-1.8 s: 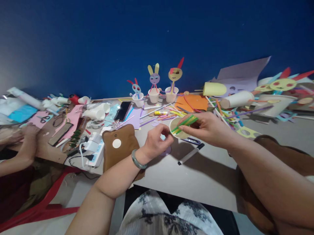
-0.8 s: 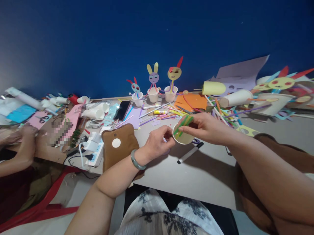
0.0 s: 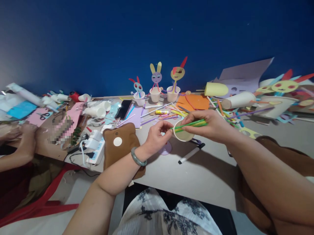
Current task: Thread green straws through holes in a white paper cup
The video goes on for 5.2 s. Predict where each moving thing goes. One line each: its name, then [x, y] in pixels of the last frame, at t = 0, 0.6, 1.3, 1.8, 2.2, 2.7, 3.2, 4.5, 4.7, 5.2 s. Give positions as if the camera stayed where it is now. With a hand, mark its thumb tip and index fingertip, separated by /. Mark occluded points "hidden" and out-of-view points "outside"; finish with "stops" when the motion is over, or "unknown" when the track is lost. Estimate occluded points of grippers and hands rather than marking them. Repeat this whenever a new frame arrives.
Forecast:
white paper cup: [183, 132] [186, 134] [183, 127] [177, 137] [180, 140] [175, 124] [175, 123] [176, 128] [176, 131] [177, 134]
bundle of green and yellow straws: [190, 125] [194, 128] [189, 119] [182, 124] [179, 126] [166, 117] [164, 122] [170, 129] [173, 130] [176, 133]
left hand: [173, 130]/[172, 128] [176, 133]/[174, 131] [173, 125]/[169, 126] [174, 132]/[168, 132] [179, 137]/[178, 127] [166, 121]/[166, 116] [166, 125]/[169, 124] [171, 130]/[171, 130] [170, 131]/[172, 131] [169, 135]/[174, 135]
right hand: [179, 127]/[186, 127] [183, 131]/[186, 132] [178, 121]/[180, 120] [174, 129]/[177, 129] [172, 130]/[175, 132] [171, 137]/[173, 109] [174, 131]/[169, 115] [168, 136]/[167, 120] [167, 140]/[166, 123] [166, 143]/[167, 125]

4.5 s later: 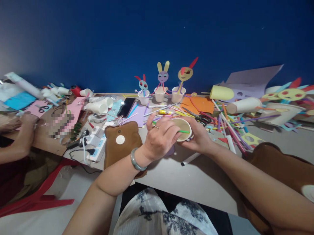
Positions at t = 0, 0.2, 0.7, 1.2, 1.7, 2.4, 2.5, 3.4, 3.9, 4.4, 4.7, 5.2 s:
white paper cup: [183, 129] [183, 133] [184, 135] [183, 136] [181, 138] [179, 136] [179, 135] [178, 138] [182, 129] [180, 131] [180, 133] [182, 134]
bundle of green and yellow straws: [178, 131] [181, 132] [184, 134] [182, 133] [180, 134] hidden hidden [157, 125] [178, 126] [179, 128] [177, 128] [178, 131]
left hand: [179, 131]/[178, 131] [177, 133]/[179, 133] [176, 136]/[181, 136] [174, 132]/[176, 136] [174, 132]/[176, 136] [177, 130]/[178, 132] [176, 130]/[177, 131] [176, 132]/[177, 136] [178, 129]/[176, 115] [174, 127]/[173, 124] [176, 127]/[172, 127] [179, 132]/[174, 135]
right hand: [174, 137]/[174, 121] [173, 141]/[174, 124] [172, 144]/[174, 126] [170, 146]/[171, 127] [169, 149]/[168, 128] [166, 144]/[166, 131] [167, 142]/[167, 129] [167, 145]/[166, 125] [171, 136]/[171, 123] [170, 138]/[172, 121] [170, 138]/[171, 124] [170, 142]/[169, 120]

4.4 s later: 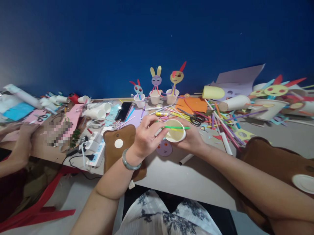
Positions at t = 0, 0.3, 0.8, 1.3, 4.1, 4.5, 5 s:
white paper cup: [175, 131] [175, 133] [176, 134] [177, 133] [183, 145] stops
bundle of green and yellow straws: [172, 128] [170, 128] [171, 132] [171, 131] [171, 147] stops
left hand: [168, 127]/[166, 125] [169, 128]/[166, 128] [172, 132]/[168, 135] [172, 132]/[168, 132] [181, 149]/[177, 144] [178, 147]/[174, 144] [178, 147]/[173, 145]
right hand: [166, 138]/[167, 122] [166, 139]/[166, 125] [166, 143]/[163, 121] [165, 143]/[165, 119] [170, 145]/[172, 132] [167, 147]/[167, 129] [169, 144]/[169, 126]

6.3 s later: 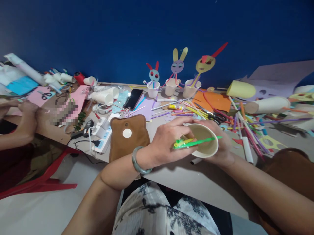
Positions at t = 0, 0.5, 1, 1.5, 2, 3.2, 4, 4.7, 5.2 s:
white paper cup: hidden [205, 142] [199, 140] [198, 127] [194, 129] [190, 130] [183, 127] [178, 127] [178, 123]
bundle of green and yellow straws: [190, 142] [190, 143] [187, 138] [192, 117] [192, 118] [188, 120] [181, 115] [180, 118] [177, 112]
left hand: [201, 147]/[195, 142] [197, 145]/[193, 144] [194, 142]/[190, 142] [201, 126]/[195, 117] [200, 122]/[192, 113] [189, 112]/[187, 110] [181, 108]/[178, 105] [183, 111]/[181, 108] [178, 106]/[174, 104]

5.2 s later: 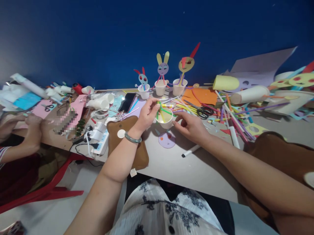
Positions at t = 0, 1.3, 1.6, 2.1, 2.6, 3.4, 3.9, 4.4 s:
white paper cup: [165, 119] [165, 126] [164, 126] [166, 126] [168, 127] [170, 128] [170, 127] [172, 126]
left hand: [161, 104]/[160, 103] [168, 114]/[165, 107] [169, 111]/[165, 108] [167, 108]/[163, 105] [170, 108]/[166, 108] [169, 109]/[166, 110] [172, 110]/[168, 109] [170, 115]/[167, 111]
right hand: [173, 122]/[171, 116] [172, 122]/[175, 125] [172, 124]/[174, 127] [173, 121]/[177, 125] [175, 122]/[178, 127] [177, 122]/[181, 127] stops

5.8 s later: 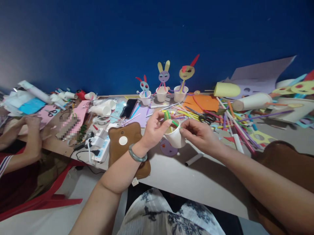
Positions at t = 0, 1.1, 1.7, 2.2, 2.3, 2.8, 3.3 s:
white paper cup: [175, 135] [184, 135] [188, 140] [188, 140] [189, 140] [188, 139] [190, 122]
bundle of green and yellow straws: [169, 119] [192, 132] [202, 135] [197, 135] [197, 135] [192, 135] [217, 111]
left hand: [174, 119]/[168, 118] [188, 152]/[187, 120] [191, 157]/[191, 128] [194, 155]/[192, 128] [194, 156]/[192, 128] [194, 155]/[192, 131] [182, 132]/[177, 115]
right hand: [178, 129]/[182, 133] [191, 134]/[185, 127] [194, 135]/[182, 129] [191, 134]/[182, 129] [190, 135]/[182, 131] [187, 135]/[178, 132] [196, 116]/[194, 116]

